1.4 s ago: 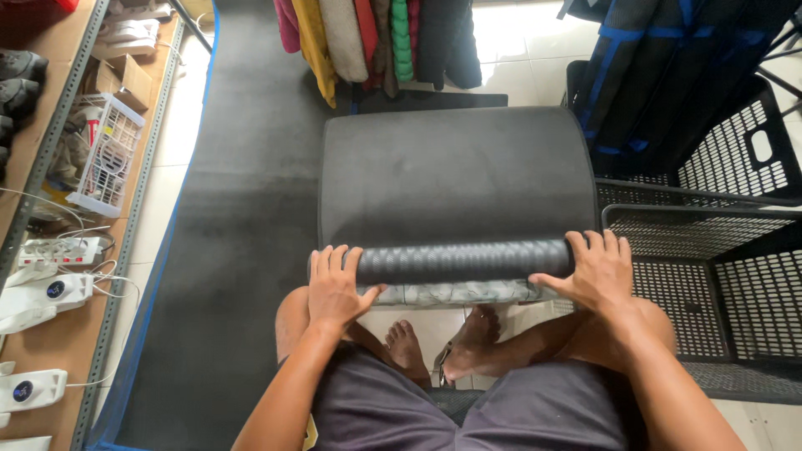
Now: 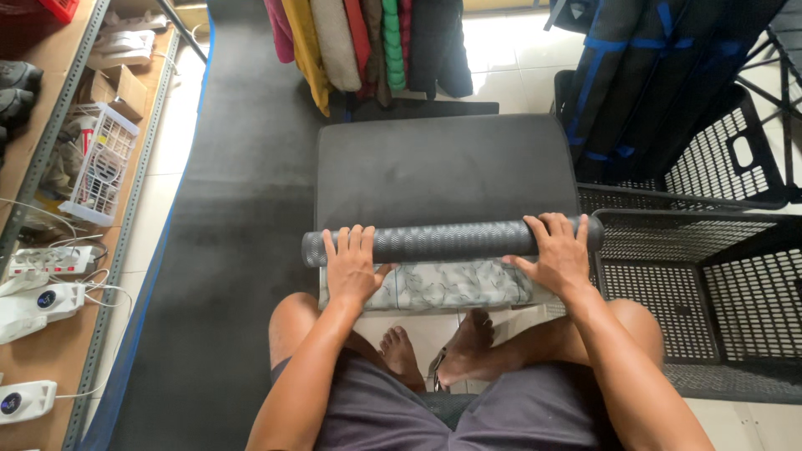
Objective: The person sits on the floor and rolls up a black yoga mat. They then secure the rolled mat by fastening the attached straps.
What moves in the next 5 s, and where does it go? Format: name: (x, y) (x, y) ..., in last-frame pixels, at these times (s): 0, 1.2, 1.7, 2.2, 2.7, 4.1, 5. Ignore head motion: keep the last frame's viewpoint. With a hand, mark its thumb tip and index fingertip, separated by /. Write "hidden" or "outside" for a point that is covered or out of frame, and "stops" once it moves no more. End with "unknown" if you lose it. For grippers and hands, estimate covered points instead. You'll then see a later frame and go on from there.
black yoga mat: (451, 236) (455, 267) (449, 266) (452, 267) (454, 268) (454, 266) (451, 261)
left hand: (392, 266)/(369, 230) (371, 274)/(356, 262) (332, 270)/(307, 259) (329, 266)/(305, 264) (332, 268)/(308, 271) (328, 261)/(307, 258) (328, 259)/(301, 238)
right hand: (512, 263)/(526, 219) (520, 288)/(530, 253) (556, 259)/(568, 242) (582, 246)/(596, 233) (580, 249)/(594, 245) (580, 248)/(594, 245) (570, 233)/(588, 240)

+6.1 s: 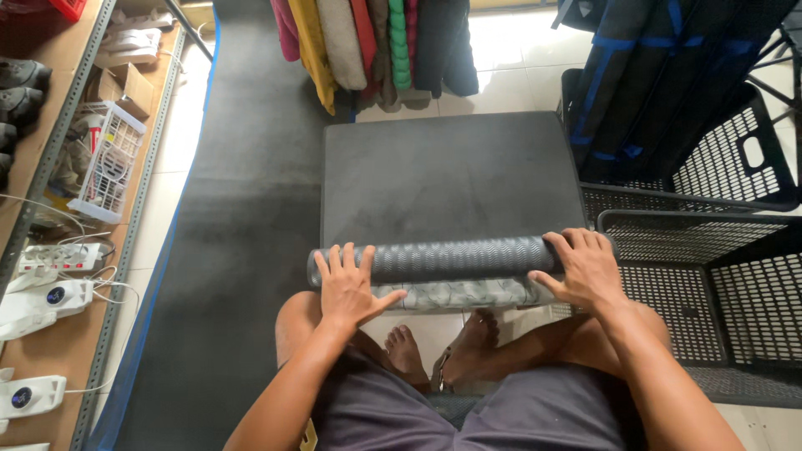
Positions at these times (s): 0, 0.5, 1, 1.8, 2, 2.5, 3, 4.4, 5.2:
left hand: (402, 294)/(368, 249) (405, 274)/(384, 234) (399, 289)/(385, 251) (400, 294)/(385, 258) (404, 290)/(385, 254) (431, 287)/(415, 244) (427, 283)/(411, 243) (421, 296)/(392, 261) (418, 297)/(392, 257)
right hand: (532, 275)/(546, 235) (523, 268)/(535, 228) (531, 285)/(529, 237) (502, 291)/(516, 240) (501, 287)/(519, 243) (504, 287)/(517, 231) (488, 281)/(501, 237) (482, 291)/(502, 254) (484, 294)/(512, 254)

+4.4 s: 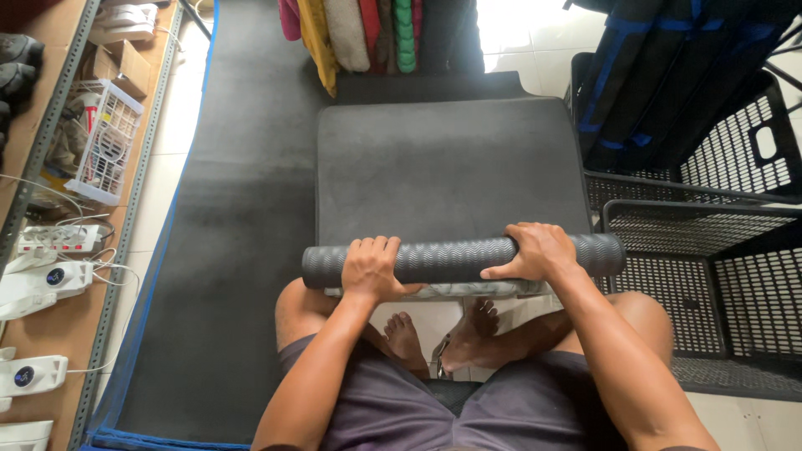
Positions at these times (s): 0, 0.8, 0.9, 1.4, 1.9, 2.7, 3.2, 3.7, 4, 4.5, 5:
left hand: (422, 283)/(394, 247) (419, 284)/(394, 243) (417, 287)/(393, 244) (379, 282)/(357, 245) (379, 281)/(358, 240) (383, 279)/(359, 240) (384, 286)/(357, 255) (385, 288)/(357, 253) (406, 290)/(394, 238) (419, 282)/(404, 240) (414, 282)/(403, 242)
right hand: (485, 279)/(506, 242) (487, 282)/(516, 242) (486, 283)/(516, 242) (489, 282)/(505, 230) (538, 274)/(558, 230) (533, 272)/(556, 229) (539, 279)/(550, 243) (521, 292)/(531, 238) (521, 290)/(529, 237) (497, 280)/(508, 230) (503, 287)/(507, 237)

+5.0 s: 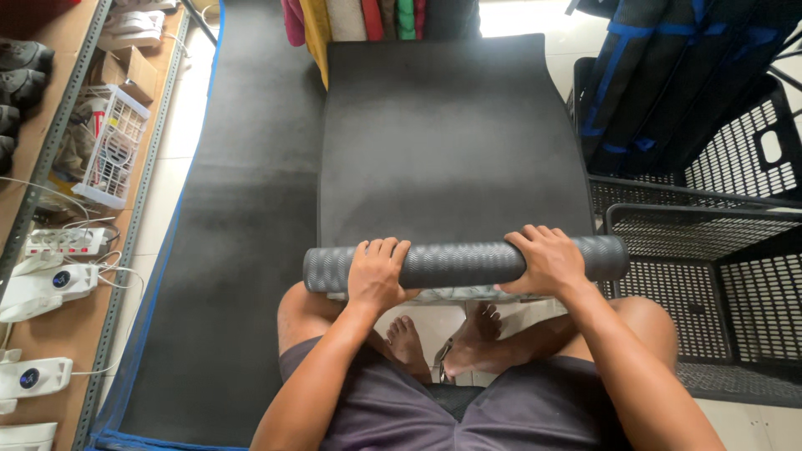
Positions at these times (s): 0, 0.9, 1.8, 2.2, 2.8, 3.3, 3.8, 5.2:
left hand: (416, 286)/(406, 246) (408, 295)/(400, 245) (382, 291)/(363, 246) (384, 300)/(357, 258) (386, 295)/(362, 256) (393, 292)/(374, 245) (393, 289)/(375, 241) (397, 300)/(373, 258)
right hand: (506, 291)/(509, 241) (493, 301)/(497, 247) (544, 290)/(562, 240) (546, 292)/(557, 257) (535, 299)/(553, 247) (541, 293)/(554, 245) (527, 287)/(544, 239) (480, 304)/(486, 242)

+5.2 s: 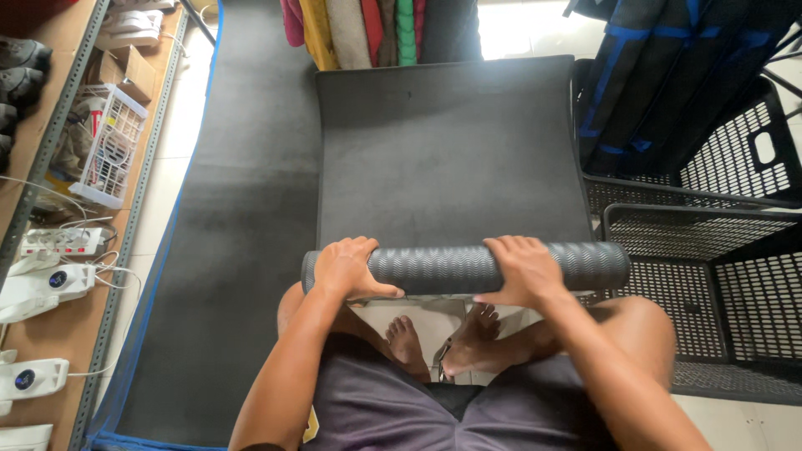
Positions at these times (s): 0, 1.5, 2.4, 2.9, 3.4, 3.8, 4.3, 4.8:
left hand: (398, 299)/(374, 257) (440, 300)/(428, 253) (440, 295)/(432, 247) (376, 295)/(354, 246) (374, 294)/(348, 248) (380, 292)/(342, 245) (344, 250)/(338, 243) (328, 250)/(306, 238)
right hand: (481, 303)/(486, 242) (476, 300)/(475, 251) (523, 294)/(543, 245) (525, 290)/(544, 244) (545, 290)/(569, 239) (550, 289)/(569, 238) (550, 279)/(567, 236) (574, 234)/(586, 223)

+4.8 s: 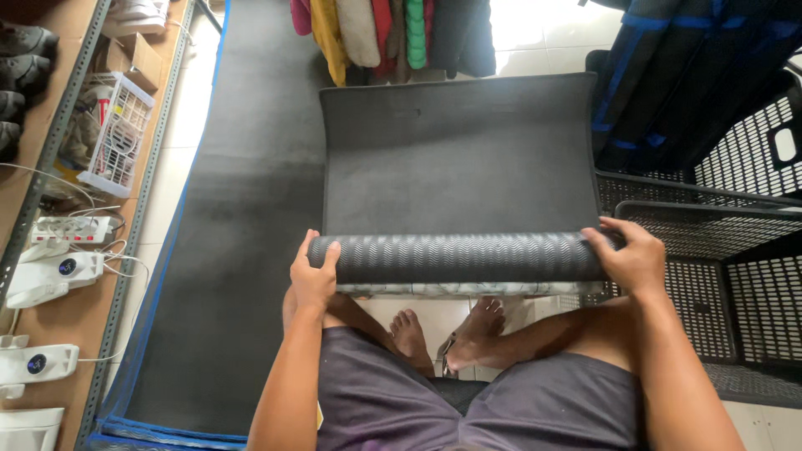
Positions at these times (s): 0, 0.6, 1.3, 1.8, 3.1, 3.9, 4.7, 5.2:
left hand: (334, 245)/(312, 232) (338, 251)/(310, 234) (341, 255)/(307, 234) (343, 254)/(309, 237) (330, 237)/(318, 226) (334, 229)/(313, 216) (335, 232)/(314, 229) (336, 233)/(309, 210)
right hand: (586, 232)/(599, 221) (629, 238)/(625, 232) (634, 237)/(624, 235) (615, 237)/(623, 234) (621, 233)/(624, 230) (618, 232)/(613, 229) (603, 243)/(619, 229) (600, 240)/(596, 233)

